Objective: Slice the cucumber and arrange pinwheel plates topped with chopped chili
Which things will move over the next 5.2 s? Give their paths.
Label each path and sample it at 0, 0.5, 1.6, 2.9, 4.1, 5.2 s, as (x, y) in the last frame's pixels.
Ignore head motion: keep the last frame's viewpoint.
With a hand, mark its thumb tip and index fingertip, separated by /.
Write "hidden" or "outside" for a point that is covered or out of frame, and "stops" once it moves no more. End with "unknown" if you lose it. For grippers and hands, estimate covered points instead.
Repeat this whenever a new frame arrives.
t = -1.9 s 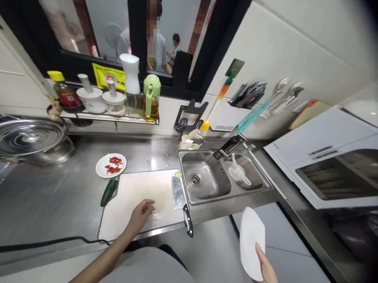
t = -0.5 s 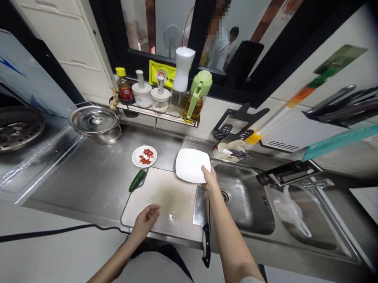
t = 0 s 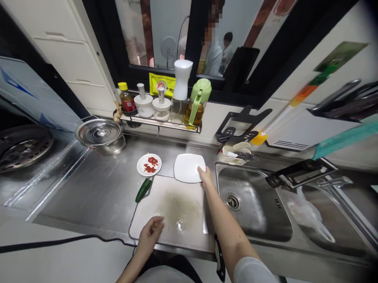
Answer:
dark green cucumber: (143, 189) (143, 189) (143, 189) (151, 195) (166, 213) (164, 213)
black-handled kitchen knife: (216, 245) (216, 245) (216, 245) (218, 244) (193, 224) (187, 217)
left hand: (164, 223)/(163, 219) (161, 223)/(161, 220) (164, 220)/(163, 216) (155, 199)/(152, 186) (168, 216)/(173, 208) (168, 217)/(171, 210)
right hand: (198, 167)/(200, 165) (197, 166)/(199, 164) (195, 171)/(202, 172) (210, 227)/(216, 220) (190, 227)/(190, 225) (186, 240)/(185, 232)

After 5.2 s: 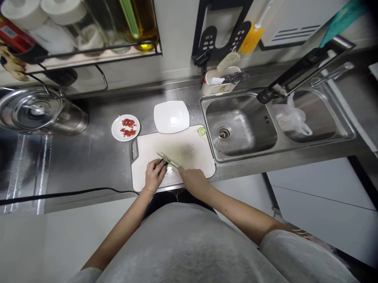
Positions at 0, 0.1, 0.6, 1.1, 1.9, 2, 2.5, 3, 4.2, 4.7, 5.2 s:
black-handled kitchen knife: (172, 163) (172, 162) (171, 162) (169, 161) (170, 159) (169, 159) (169, 158) (173, 158) (188, 161) (172, 165) (173, 165)
left hand: (165, 167)/(166, 161) (165, 167)/(166, 161) (164, 167)/(166, 161) (165, 167)/(166, 161) (165, 167)/(166, 161) (165, 166)/(166, 161) (165, 166)/(166, 161) (163, 165)/(159, 156) (150, 144)/(149, 140) (164, 165)/(166, 160) (164, 165)/(166, 161)
right hand: (185, 178)/(183, 173) (185, 178)/(183, 173) (184, 178)/(182, 172) (183, 174)/(180, 171) (183, 172)/(179, 171) (182, 173)/(179, 170) (180, 169)/(177, 167) (182, 165)/(183, 162) (196, 165)/(196, 161) (182, 171)/(184, 170) (181, 172)/(183, 171)

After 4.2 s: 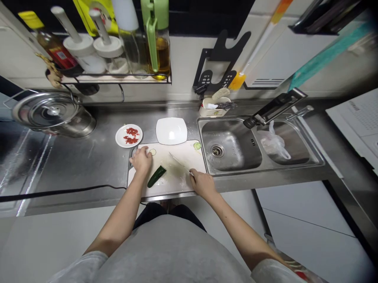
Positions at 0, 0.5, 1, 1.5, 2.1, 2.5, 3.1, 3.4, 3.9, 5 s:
black-handled kitchen knife: (184, 168) (170, 171) (170, 172) (168, 172) (167, 171) (167, 171) (167, 170) (167, 170) (166, 168) (179, 173)
left hand: (150, 152)/(149, 148) (160, 172)/(162, 168) (161, 172)/(162, 169) (161, 172)/(162, 170) (161, 172)/(163, 170) (161, 172)/(163, 170) (161, 172)/(162, 169) (161, 172)/(162, 169) (161, 172)/(162, 169) (157, 169)/(157, 163)
right hand: (190, 175)/(190, 172) (177, 179)/(179, 179) (176, 180)/(178, 180) (176, 182)/(177, 182) (178, 183)/(176, 181) (179, 185)/(176, 183) (177, 183)/(174, 180) (177, 180)/(174, 179) (175, 177)/(172, 176) (186, 182)/(186, 171)

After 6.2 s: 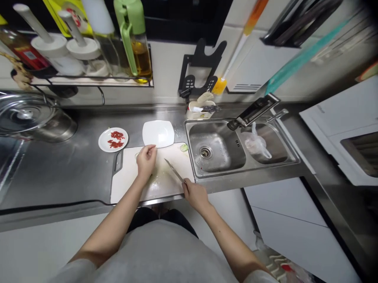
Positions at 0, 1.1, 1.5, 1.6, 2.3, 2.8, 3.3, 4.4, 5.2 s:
black-handled kitchen knife: (178, 175) (156, 178) (156, 178) (155, 178) (152, 176) (151, 175) (151, 173) (150, 172) (168, 181)
left hand: (156, 150)/(155, 147) (144, 177)/(147, 174) (144, 177)/(147, 174) (144, 177)/(147, 174) (143, 175)/(145, 173) (143, 175)/(146, 174) (143, 175)/(146, 172) (143, 175)/(145, 171) (156, 170)/(157, 169)
right hand: (184, 184)/(183, 182) (164, 189)/(165, 189) (164, 190)/(165, 189) (165, 190)/(165, 189) (164, 188)/(161, 186) (162, 186)/(160, 184) (162, 183)/(160, 183) (160, 181)/(157, 181) (170, 188)/(169, 176)

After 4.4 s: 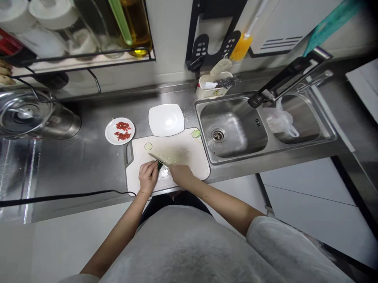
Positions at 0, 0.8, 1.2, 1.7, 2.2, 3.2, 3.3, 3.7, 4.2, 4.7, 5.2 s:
black-handled kitchen knife: (163, 163) (183, 171) (188, 169) (188, 170) (186, 165) (171, 171) (170, 170) (169, 170) (168, 171) (167, 168) (166, 167)
thin cucumber slice: hidden (170, 164) (157, 149) (154, 147) stops
left hand: (156, 166)/(158, 163) (169, 161)/(170, 160) (154, 148)/(156, 146) (150, 146)/(151, 145) (151, 157)/(151, 154) (157, 168)/(159, 163) stops
right hand: (175, 171)/(172, 171) (186, 178)/(184, 167) (197, 179)/(195, 169) (196, 180)/(195, 170) (193, 175)/(193, 172) (179, 179)/(179, 177) (179, 180)/(179, 177) (180, 183)/(178, 178) (180, 185)/(177, 177) (179, 182)/(176, 177) (178, 179)/(175, 176)

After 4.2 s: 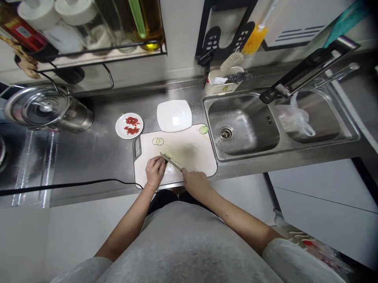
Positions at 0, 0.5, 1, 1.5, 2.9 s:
right hand: (187, 179)/(184, 172) (185, 176)/(183, 172) (185, 174)/(182, 171) (184, 172)/(181, 170) (181, 167)/(180, 166)

